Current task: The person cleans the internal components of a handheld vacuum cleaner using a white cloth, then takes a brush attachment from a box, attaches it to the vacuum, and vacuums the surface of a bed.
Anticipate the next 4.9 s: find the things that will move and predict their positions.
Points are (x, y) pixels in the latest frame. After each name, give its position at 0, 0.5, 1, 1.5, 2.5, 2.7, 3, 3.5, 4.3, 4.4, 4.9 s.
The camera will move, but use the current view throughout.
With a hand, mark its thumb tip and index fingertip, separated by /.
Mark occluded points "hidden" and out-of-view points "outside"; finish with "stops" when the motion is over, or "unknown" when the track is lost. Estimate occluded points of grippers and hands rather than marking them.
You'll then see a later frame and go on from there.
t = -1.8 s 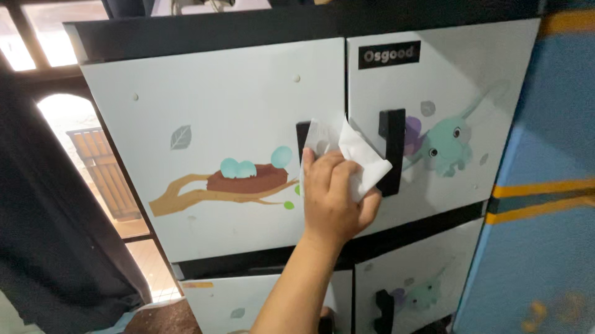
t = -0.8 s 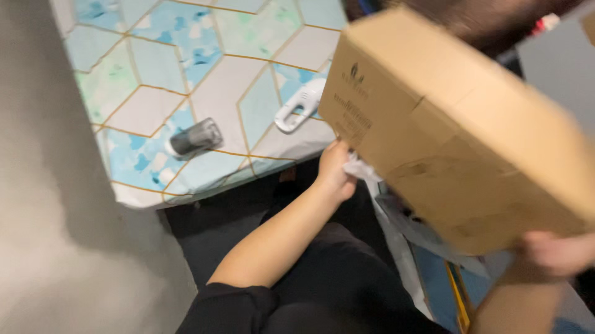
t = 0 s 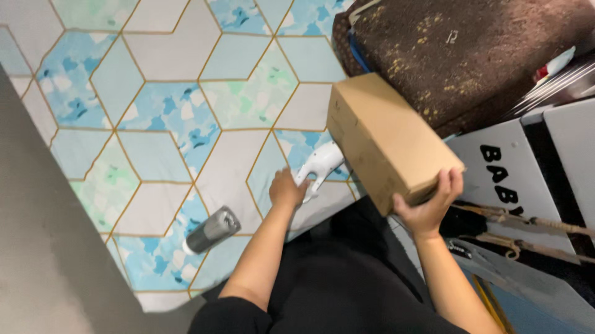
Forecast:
white cloth: hidden hidden (334, 155) (344, 167) (333, 148) (336, 142) (332, 148) (330, 149) (333, 165) (333, 166) (343, 91)
cardboard box: (390, 141) (361, 131) (360, 129) (363, 130) (360, 129) (361, 130) (359, 131) (361, 131) (374, 131) (378, 130) (378, 123)
left hand: (305, 179)/(287, 168) (281, 198)/(271, 200) (345, 154)/(331, 157) (346, 147)/(343, 150) (336, 146)/(334, 149) (346, 137)/(335, 147) (338, 148)/(330, 152) (334, 150)/(329, 155) (334, 149)/(323, 155) (329, 150)/(324, 154) (337, 100)/(325, 94)
right hand: (393, 195)/(443, 172) (397, 198)/(405, 159) (360, 168)/(369, 118) (364, 168)/(371, 116) (362, 167)/(372, 114) (364, 167)/(374, 115) (362, 166)/(375, 115) (351, 160)/(367, 111) (463, 102)/(464, 91) (449, 118)/(447, 110) (404, 136)/(400, 127)

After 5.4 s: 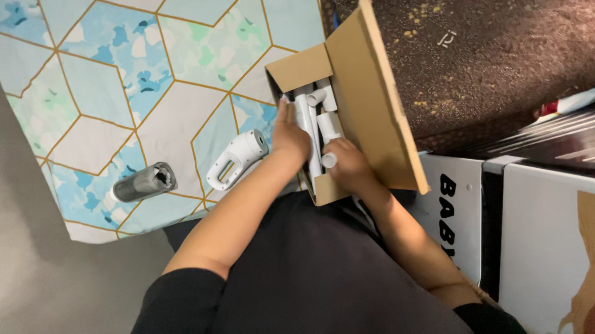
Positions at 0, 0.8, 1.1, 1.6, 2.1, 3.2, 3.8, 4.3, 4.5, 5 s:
white cloth: (279, 95) (289, 110) (287, 138) (287, 138) (287, 138) hidden hidden hidden hidden hidden
white handheld vacuum body: (238, 159) (238, 159) (241, 155) (246, 153) (247, 156) (259, 152) (224, 162) (202, 165) (192, 177) (193, 195)
gray translucent dust cup: (143, 183) (143, 183) (143, 183) (143, 183) (143, 183) (140, 161) (102, 148) (53, 157) (31, 163) (28, 171)
short white brush attachment: (324, 96) (324, 96) (324, 96) (324, 96) (323, 95) (318, 115) stops
long white T-shaped floor nozzle: (330, 141) (350, 139) (335, 149) (330, 147) stops
left hand: (301, 144)/(294, 137) (300, 147)/(296, 129) (244, 175)/(233, 163) (247, 178)/(218, 152) (237, 188)/(210, 165) (122, 161)/(150, 150) (74, 151)/(116, 132) (34, 162)/(91, 131) (13, 168)/(70, 136) outside/(50, 143)
right hand: (330, 161)/(325, 153) (361, 148)/(361, 135) (325, 174)/(327, 160) (332, 109)/(326, 96) (331, 106)/(325, 92) (222, 188)/(230, 181) (229, 201)/(227, 193) (198, 223)/(193, 214) (184, 237)/(183, 193) (176, 245)/(181, 216)

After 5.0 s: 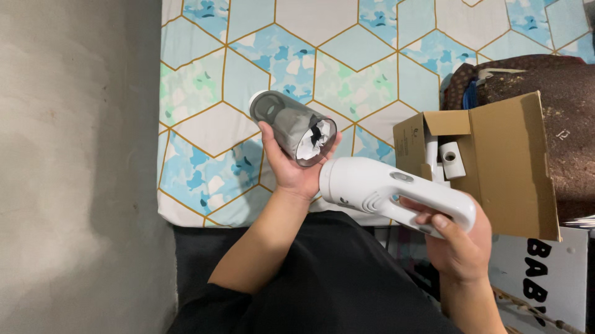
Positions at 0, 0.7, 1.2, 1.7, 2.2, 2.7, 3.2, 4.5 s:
white handheld vacuum body: (386, 191) (372, 180) (360, 179) (359, 175) (360, 174) (358, 174) (361, 172) (348, 204)
gray translucent dust cup: (293, 127) (287, 124) (268, 118) (276, 113) (274, 107) (269, 110) (274, 102) (264, 131)
left hand: (260, 124)/(307, 112) (266, 123)/(308, 112) (254, 127)/(296, 107) (256, 116)/(292, 103) (263, 109)/(294, 97) (257, 112)/(289, 98) (265, 112)/(284, 92) (268, 178)/(308, 116)
right hand: (438, 221)/(434, 199) (399, 225)/(441, 200) (387, 228)/(396, 197) (385, 219)/(394, 191) (379, 220)/(392, 192) (380, 216)/(395, 191) (379, 217)/(396, 191) (357, 245)/(354, 222)

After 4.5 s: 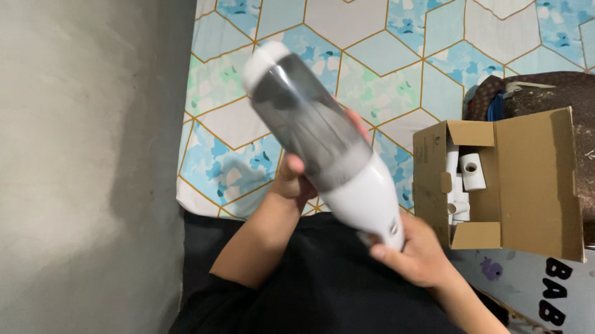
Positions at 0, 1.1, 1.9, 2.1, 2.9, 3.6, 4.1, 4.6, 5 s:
white handheld vacuum body: (367, 202) (387, 195) (371, 187) (352, 204) (410, 218) (382, 248) (393, 254) (390, 251) (378, 253)
gray translucent dust cup: (305, 116) (361, 129) (359, 123) (347, 143) (426, 154) (418, 206) (428, 211) (422, 203) (414, 204)
short white brush attachment: (472, 172) (472, 172) (472, 172) (472, 160) (457, 161) (454, 206) (519, 140) (482, 133) (472, 138)
left hand: (302, 163)/(341, 108) (354, 147)/(373, 130) (359, 151)/(362, 151) (343, 162)/(348, 166) (410, 180)/(423, 158) (399, 227)/(409, 197) (410, 237)/(418, 195) (413, 236)/(412, 194) (410, 238)/(400, 186)
right hand: (375, 243)/(373, 220) (399, 224)/(391, 229) (462, 200)/(461, 183) (460, 182)/(467, 161) (489, 176)/(467, 148) (449, 211)/(456, 192) (557, 165)/(514, 137) (492, 149)/(494, 141) (478, 154)/(482, 146)

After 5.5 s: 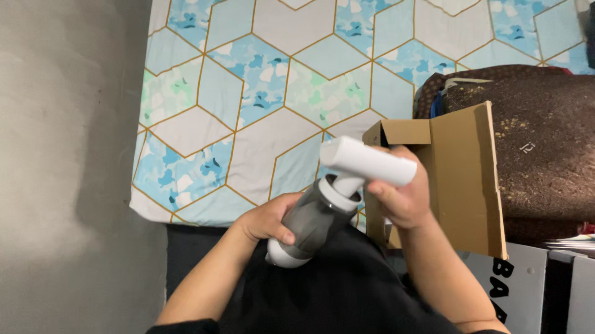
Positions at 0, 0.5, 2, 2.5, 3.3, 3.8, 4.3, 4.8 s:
white handheld vacuum body: (286, 254) (275, 266) (270, 193) (268, 226) (212, 242) (195, 157) (196, 173) (182, 234)
gray translucent dust cup: (321, 215) (328, 234) (252, 123) (253, 172) (204, 200) (193, 121) (196, 131) (191, 189)
short white brush attachment: (366, 163) (379, 196) (226, 53) (230, 142) (191, 172) (183, 98) (189, 102) (191, 154)
left hand: (291, 243)/(328, 204) (298, 273)/(336, 229) (245, 131)/(268, 131) (238, 176)/(269, 185) (159, 223)/(166, 212) (145, 232)/(159, 204) (146, 209)/(154, 181) (159, 148)/(165, 123)
right hand: (370, 184)/(379, 159) (385, 218)/(376, 186) (291, 223)/(292, 212) (270, 246)/(264, 252) (212, 253)/(208, 262) (195, 166)/(190, 176) (194, 189)/(190, 197) (180, 244)/(172, 253)

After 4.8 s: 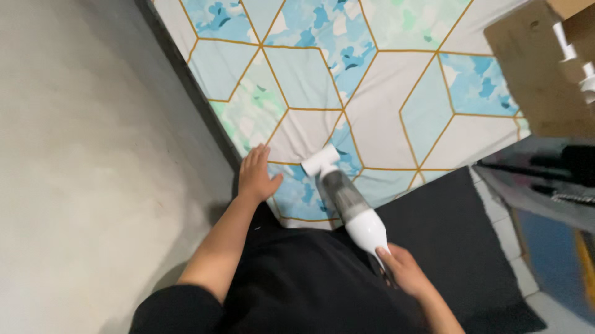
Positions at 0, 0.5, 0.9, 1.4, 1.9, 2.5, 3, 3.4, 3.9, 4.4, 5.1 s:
white handheld vacuum body: (369, 236) (299, 168) (339, 250) (277, 109) outside (257, 113) outside outside outside outside outside
gray translucent dust cup: (341, 193) (288, 119) (324, 203) (257, 67) outside (242, 71) outside outside outside outside outside
short white brush attachment: (321, 161) (275, 81) (310, 167) (237, 31) outside (225, 34) outside outside outside outside outside
left hand: (279, 173)/(267, 147) (245, 125)/(232, 87) (242, 133)/(234, 94) (210, 73)/(201, 33) (177, 28)/outside (170, 16)/outside outside outside outside outside outside
right hand: (379, 245)/(373, 256) (309, 185)/(304, 198) (345, 260)/(337, 267) (280, 113)/(278, 135) outside (261, 119)/(255, 137) outside outside outside outside outside

